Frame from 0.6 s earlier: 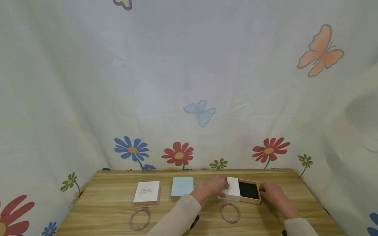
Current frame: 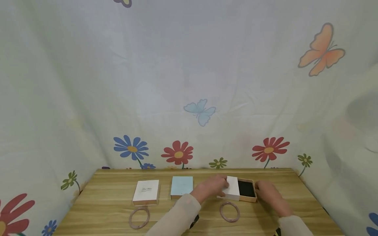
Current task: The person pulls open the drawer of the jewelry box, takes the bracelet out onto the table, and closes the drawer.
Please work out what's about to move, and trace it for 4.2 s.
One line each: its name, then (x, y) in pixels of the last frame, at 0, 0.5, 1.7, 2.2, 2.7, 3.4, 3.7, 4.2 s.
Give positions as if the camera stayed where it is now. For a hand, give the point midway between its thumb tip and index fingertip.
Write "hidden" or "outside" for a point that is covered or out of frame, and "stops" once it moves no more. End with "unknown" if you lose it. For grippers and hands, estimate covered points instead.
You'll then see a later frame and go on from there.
left hand: (221, 191) (221, 190) (222, 191) (222, 191) (222, 191) (221, 191) (220, 190) (232, 189)
right hand: (249, 188) (242, 187) (235, 187) (234, 187) (234, 187) (241, 189) (244, 190) (245, 190)

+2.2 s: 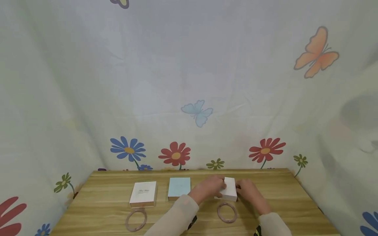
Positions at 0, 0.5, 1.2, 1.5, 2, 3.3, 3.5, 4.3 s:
left hand: (219, 192) (219, 192) (218, 192) (218, 191) (229, 189) (217, 191) (216, 191) unknown
right hand: (232, 188) (232, 188) (238, 189) (241, 190) (243, 191) (237, 192) (237, 192) unknown

